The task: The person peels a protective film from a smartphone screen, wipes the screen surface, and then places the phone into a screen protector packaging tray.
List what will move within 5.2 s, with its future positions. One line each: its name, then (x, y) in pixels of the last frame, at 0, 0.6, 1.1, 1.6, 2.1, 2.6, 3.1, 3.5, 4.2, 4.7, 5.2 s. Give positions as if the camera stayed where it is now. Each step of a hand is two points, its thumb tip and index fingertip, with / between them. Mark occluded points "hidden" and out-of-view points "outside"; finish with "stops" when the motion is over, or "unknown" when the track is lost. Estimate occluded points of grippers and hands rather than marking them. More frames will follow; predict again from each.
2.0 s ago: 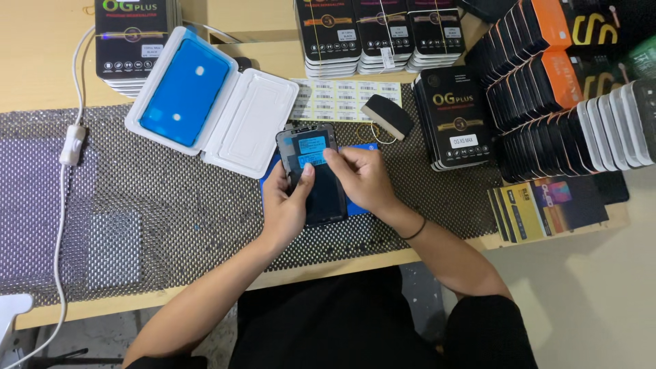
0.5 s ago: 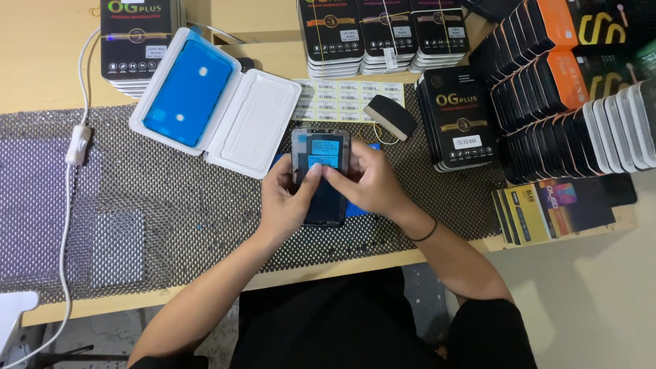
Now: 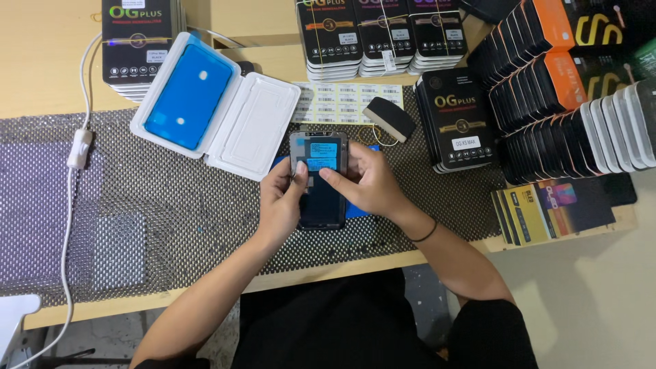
smartphone screen panel: (319, 180) (320, 183) (319, 185) (317, 189) (322, 193) (314, 192) (322, 194) (324, 198) (316, 194) (339, 153) (323, 160)
left hand: (312, 154)/(316, 171) (310, 159)/(305, 174) (317, 157)/(314, 178) (319, 161)/(313, 172) (313, 162)/(313, 183) (316, 163)/(306, 166) (306, 157)/(313, 173) (311, 160)/(317, 174) (302, 157)/(309, 171) (276, 145)/(260, 128) (306, 158)/(311, 171)
right hand: (316, 165)/(321, 163) (314, 169)/(322, 166) (314, 171)/(318, 165) (313, 176)/(315, 168) (332, 160)/(341, 181) (329, 176)/(336, 185) (331, 160)/(351, 189) (326, 156)/(353, 192) (329, 159)/(337, 185) (351, 128)/(344, 124) (339, 146)/(335, 142)

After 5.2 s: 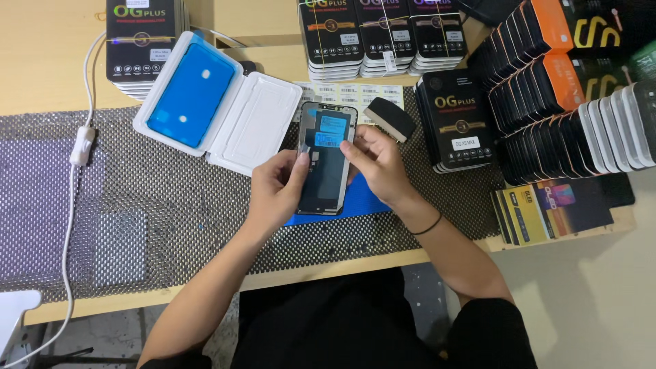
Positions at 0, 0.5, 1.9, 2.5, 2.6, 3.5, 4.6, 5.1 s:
smartphone screen panel: (324, 158) (319, 165) (337, 174) (333, 180) (331, 181) (349, 164) (362, 229) (357, 218)
left hand: (307, 156)/(313, 169) (303, 151)/(309, 170) (311, 185)/(309, 162) (313, 176)/(313, 184) (311, 175)/(309, 184) (307, 197)/(287, 145) (337, 240)/(327, 220) (337, 227)/(327, 208)
right hand: (340, 144)/(336, 140) (336, 150)/(336, 149) (352, 159)/(353, 156) (346, 163)/(345, 160) (347, 163)/(345, 157) (370, 147)/(372, 137) (389, 210)/(395, 202) (384, 200)/(387, 189)

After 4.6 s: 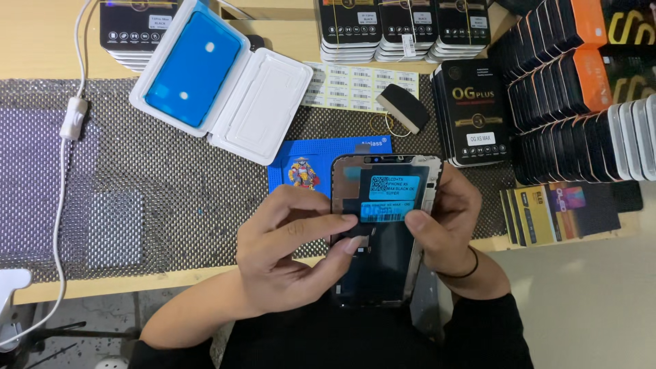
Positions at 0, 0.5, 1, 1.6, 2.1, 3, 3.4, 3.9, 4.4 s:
smartphone screen panel: (381, 228) (377, 215) (351, 140) (363, 132) (368, 149) (354, 153) (341, 156) (345, 162) (346, 161)
OG Plus folding box with white tray: (221, 86) (221, 86) (226, 89) (263, 98) (299, 152) (308, 148) stops
left hand: (355, 239)/(347, 217) (356, 225)/(348, 205) (210, 97)/(157, 59) (213, 103)/(185, 70) (261, 144)/(258, 103) (338, 195)/(352, 169) (323, 179)/(325, 150) (328, 191)/(323, 176) (329, 189)/(321, 176)
right hand: (411, 209)/(416, 199) (406, 197)/(407, 184) (365, 117)/(362, 109) (379, 107)/(378, 96) (387, 131)/(390, 80) (365, 129)/(362, 102) (371, 130)/(369, 112) (367, 132)/(367, 116) (365, 128)/(365, 115)

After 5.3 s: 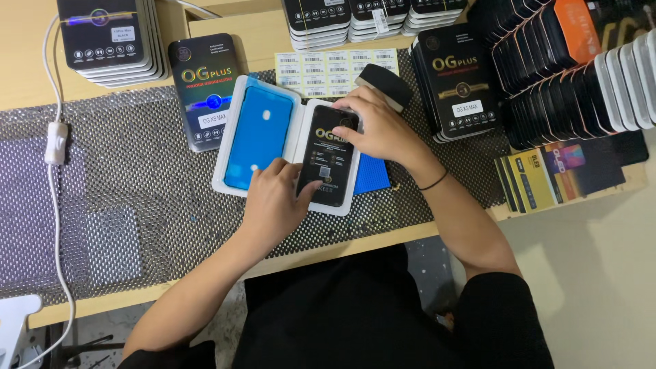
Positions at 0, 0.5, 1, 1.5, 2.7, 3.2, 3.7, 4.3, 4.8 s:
OG Plus folding box with white tray: (292, 147) (290, 146) (289, 146) (290, 145) (323, 157) stops
left hand: (316, 184)/(300, 169) (320, 188)/(313, 160) (299, 163)/(289, 140) (260, 138)/(226, 122) (337, 213)/(339, 169) (345, 206)/(346, 177) (348, 205)/(351, 178) (345, 207)/(349, 183) (313, 166)/(289, 138)
right hand: (336, 132)/(335, 109) (334, 133)/(330, 117) (334, 134)/(330, 108) (325, 132)/(321, 118) (372, 95)/(361, 87) (345, 116)/(343, 99) (348, 119)/(344, 100) (348, 119)/(342, 102) (338, 127)/(342, 100)

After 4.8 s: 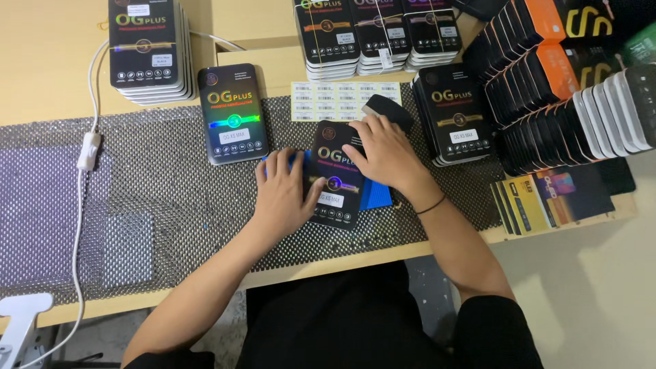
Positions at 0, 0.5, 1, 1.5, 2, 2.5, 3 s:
OG Plus folding box with white tray: (336, 174) (341, 174) (339, 173) (306, 141) (306, 153) stops
left hand: (323, 181)/(301, 156) (327, 183)/(314, 160) (321, 182)/(314, 151) (284, 157)/(267, 142) (281, 149)/(289, 139) (285, 150)/(287, 145) (292, 157)/(287, 150)
right hand: (346, 147)/(351, 124) (343, 144)/(354, 125) (344, 141)/(354, 121) (332, 144)/(327, 154) (322, 152)/(324, 171) (326, 152)/(335, 178) (330, 163)/(331, 124)

